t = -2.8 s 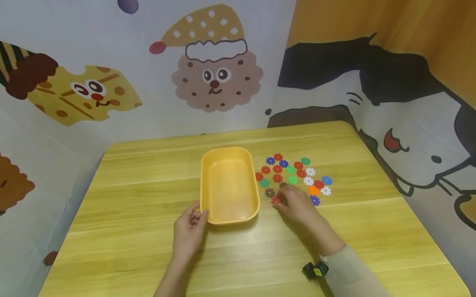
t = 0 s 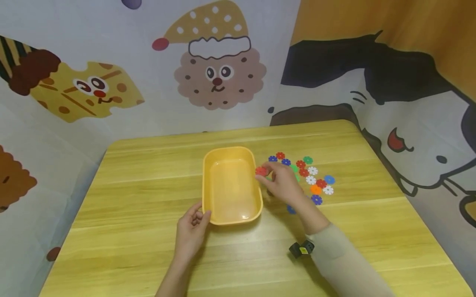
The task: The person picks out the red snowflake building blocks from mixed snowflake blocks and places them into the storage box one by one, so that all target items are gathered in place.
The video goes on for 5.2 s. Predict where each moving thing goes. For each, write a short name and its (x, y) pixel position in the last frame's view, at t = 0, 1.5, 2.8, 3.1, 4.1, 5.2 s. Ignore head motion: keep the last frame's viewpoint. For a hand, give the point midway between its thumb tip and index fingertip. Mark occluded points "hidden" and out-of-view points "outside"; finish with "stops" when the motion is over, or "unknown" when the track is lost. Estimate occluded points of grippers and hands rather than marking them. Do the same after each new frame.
red snowflake block: (261, 172) (237, 166) (225, 164) (222, 164) (220, 171) (221, 171)
right hand: (259, 172) (235, 168) (224, 166) (220, 166) (220, 166) (243, 158)

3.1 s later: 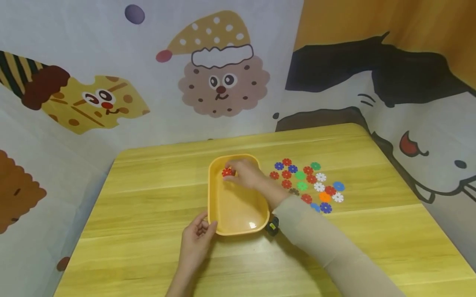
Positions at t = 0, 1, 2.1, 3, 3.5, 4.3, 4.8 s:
right hand: (225, 174) (225, 174) (248, 166) (266, 178) (267, 184) stops

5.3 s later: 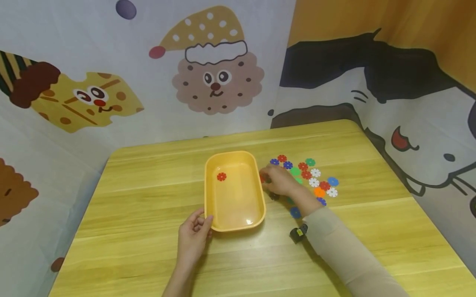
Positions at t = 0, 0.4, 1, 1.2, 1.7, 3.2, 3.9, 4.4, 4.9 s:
red snowflake block: (264, 177) (264, 179) (266, 178) (266, 177) (266, 165) (235, 172) (225, 175) (223, 181) (225, 183)
right hand: (260, 183) (262, 183) (262, 184) (262, 181) (265, 165) (232, 174) (222, 178) (221, 185) (222, 185)

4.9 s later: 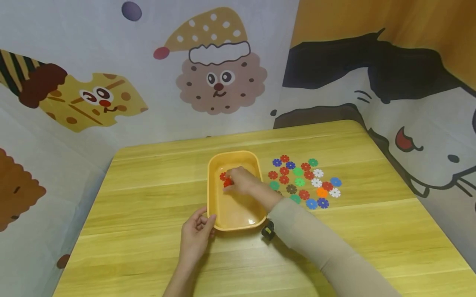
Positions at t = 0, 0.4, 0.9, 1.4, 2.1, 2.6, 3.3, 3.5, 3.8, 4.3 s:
right hand: (225, 185) (226, 184) (234, 165) (261, 158) (272, 170) (273, 174) stops

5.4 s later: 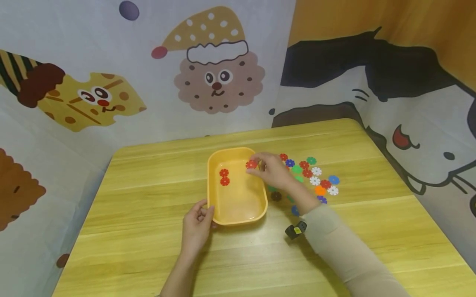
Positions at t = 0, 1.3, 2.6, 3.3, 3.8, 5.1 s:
red snowflake block: (251, 165) (225, 180) (225, 191) stops
right hand: (249, 167) (222, 184) (224, 183) (241, 170) (254, 167) (281, 177)

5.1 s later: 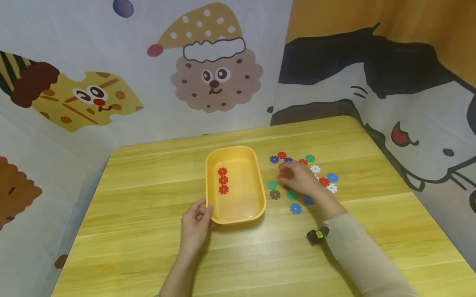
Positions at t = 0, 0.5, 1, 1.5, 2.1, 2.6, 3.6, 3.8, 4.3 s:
red snowflake block: (282, 177) (282, 177) (284, 175) (282, 172) (271, 168) (257, 172) (230, 191) (229, 191) (224, 196)
right hand: (280, 175) (282, 179) (282, 177) (280, 174) (270, 169) (255, 174) (228, 194) (227, 195) (221, 201)

